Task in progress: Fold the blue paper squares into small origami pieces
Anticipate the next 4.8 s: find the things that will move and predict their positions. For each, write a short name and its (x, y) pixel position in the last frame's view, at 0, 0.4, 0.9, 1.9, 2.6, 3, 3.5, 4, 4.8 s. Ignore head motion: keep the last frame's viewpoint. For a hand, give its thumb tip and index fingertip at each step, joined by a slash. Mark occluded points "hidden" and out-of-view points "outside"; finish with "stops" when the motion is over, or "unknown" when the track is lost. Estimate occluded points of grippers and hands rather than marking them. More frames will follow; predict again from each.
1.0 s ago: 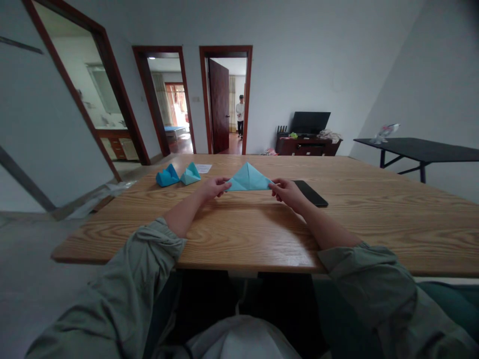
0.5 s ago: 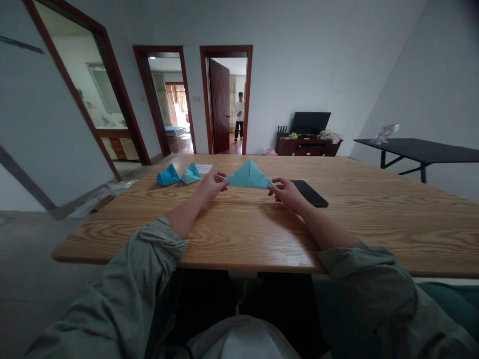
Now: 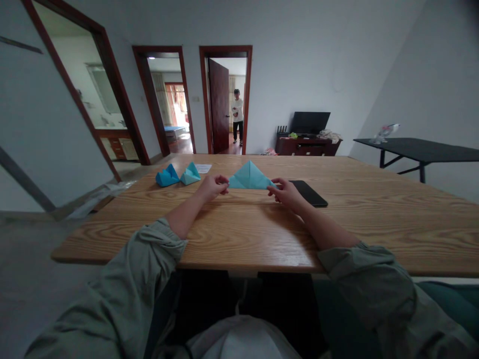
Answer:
light blue folded paper: (249, 177) (250, 177) (249, 179) (249, 180) (253, 191) (254, 194) (253, 199) stops
left hand: (232, 186)/(228, 183) (231, 182)/(229, 181) (230, 182)/(228, 178) (232, 184)/(229, 182) (239, 196)/(237, 194) (238, 204)/(241, 190) (233, 198)/(234, 197) (230, 198)/(233, 198) (235, 203)/(235, 197)
right hand: (267, 187)/(269, 185) (277, 177)/(270, 187) (267, 187)/(268, 182) (269, 186)/(268, 185) (265, 191)/(263, 185) (265, 190)/(264, 191) (266, 195)/(264, 194) (277, 184)/(273, 186) (276, 198)/(277, 196)

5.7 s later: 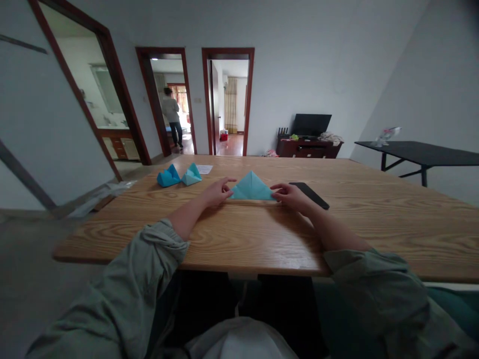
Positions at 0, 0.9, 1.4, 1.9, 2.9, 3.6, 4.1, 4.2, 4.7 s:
light blue folded paper: (251, 187) (250, 182) (238, 174) (228, 174) (251, 180) (256, 184) (255, 185) (254, 185) (258, 181)
left hand: (233, 194)/(236, 181) (238, 191)/(244, 176) (231, 180)/(236, 169) (231, 173)/(231, 175) (252, 183)/(253, 176) (253, 187)/(254, 179) (253, 188)/(252, 178) stops
right hand: (271, 196)/(270, 191) (271, 182)/(269, 181) (259, 186)/(255, 170) unknown

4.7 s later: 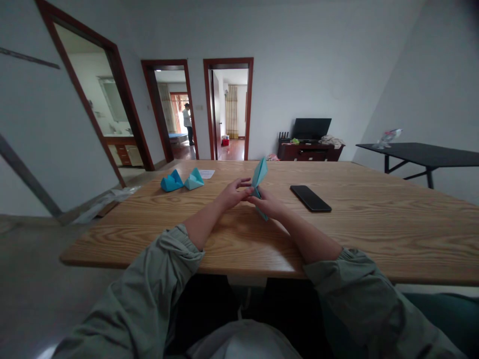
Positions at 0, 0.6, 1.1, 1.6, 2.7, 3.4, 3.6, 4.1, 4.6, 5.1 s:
light blue folded paper: (259, 183) (248, 184) (248, 182) (250, 182) (251, 185) (244, 179) (243, 187) (254, 189) (253, 197) (250, 206)
left hand: (254, 190)/(252, 180) (247, 183)/(250, 186) (247, 179)/(251, 186) (251, 183)/(254, 189) (253, 188)/(254, 184) (247, 193)/(243, 184) (244, 193)/(241, 185) (246, 191)/(247, 179) (241, 192)/(247, 185) (235, 206)/(249, 198)
right hand: (245, 197)/(241, 187) (252, 186)/(261, 173) (246, 193)/(245, 181) (248, 193)/(248, 183) (250, 192)/(246, 182) (247, 198)/(242, 184) (251, 194)/(247, 182) (260, 191)/(257, 190) (261, 192)/(255, 192) (262, 207)/(249, 197)

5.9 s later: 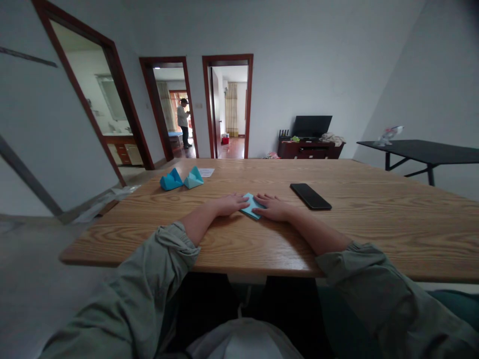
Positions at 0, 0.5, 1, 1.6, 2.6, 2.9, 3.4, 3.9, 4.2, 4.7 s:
light blue folded paper: (251, 205) (251, 206) (253, 204) (249, 204) (246, 193) (248, 193) (248, 193) (247, 192) (248, 189) (251, 188)
left hand: (248, 206)/(250, 198) (255, 214)/(253, 198) (254, 211)/(256, 201) (246, 206)/(245, 196) (236, 193)/(238, 177) (236, 193)/(239, 177) (236, 194)/(240, 178) (237, 194)/(239, 178) (237, 192)/(237, 175) (238, 189)/(235, 172)
right hand: (252, 210)/(253, 196) (254, 211)/(251, 200) (252, 216)/(252, 198) (254, 211)/(253, 198) (258, 202)/(254, 193) (253, 211)/(251, 196) (258, 206)/(257, 198) (257, 206)/(255, 190) (258, 197)/(264, 190) (259, 197)/(258, 198)

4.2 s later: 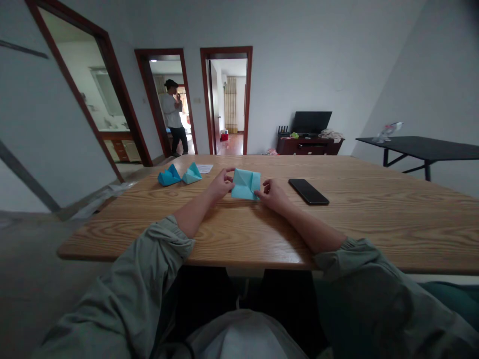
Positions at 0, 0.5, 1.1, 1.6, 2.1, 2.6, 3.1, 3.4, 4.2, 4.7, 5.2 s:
light blue folded paper: (246, 184) (248, 183) (246, 180) (247, 173) (251, 173) (249, 172) (243, 179) (248, 193) (249, 201) stops
left hand: (235, 187)/(235, 170) (236, 184)/(233, 167) (246, 185)/(234, 169) (243, 182)/(231, 163) (248, 186)/(243, 171) (253, 189)/(249, 181) (234, 179)/(238, 175) (246, 199)/(248, 198) (244, 196)/(249, 194) (237, 196)/(243, 186) (242, 199)/(245, 195)
right hand: (256, 192)/(262, 185) (257, 191)/(256, 193) (253, 198)/(245, 191) (256, 186)/(256, 191) (253, 189)/(257, 193) (252, 187)/(258, 191) (267, 180)/(273, 173) (257, 195)/(255, 185) (255, 198)/(258, 203) (259, 196)/(256, 191) (259, 199)/(257, 198)

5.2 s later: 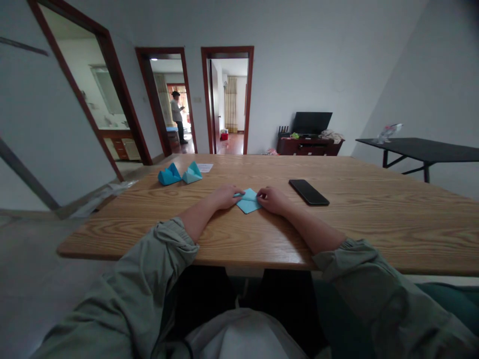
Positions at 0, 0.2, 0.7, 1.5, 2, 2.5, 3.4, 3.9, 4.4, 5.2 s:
light blue folded paper: (249, 200) (249, 200) (252, 203) (252, 204) (251, 203) (253, 202) (256, 206) (248, 181) (249, 185) (252, 186)
left hand: (242, 198)/(245, 195) (242, 199)/(246, 196) (245, 202)/(249, 199) (251, 204)/(254, 194) (254, 203)/(251, 191) (246, 201)/(250, 195) (247, 203)/(249, 199) (244, 189)/(247, 190) (250, 194)/(254, 192) (247, 190)/(246, 184)
right hand: (259, 198)/(258, 198) (258, 198)/(256, 196) (260, 202)/(253, 194) (254, 203)/(252, 198) (254, 200)/(252, 189) (264, 188)/(261, 185) (269, 185)/(268, 185) (263, 188)/(260, 181) (258, 186)/(257, 189) (260, 186)/(259, 185)

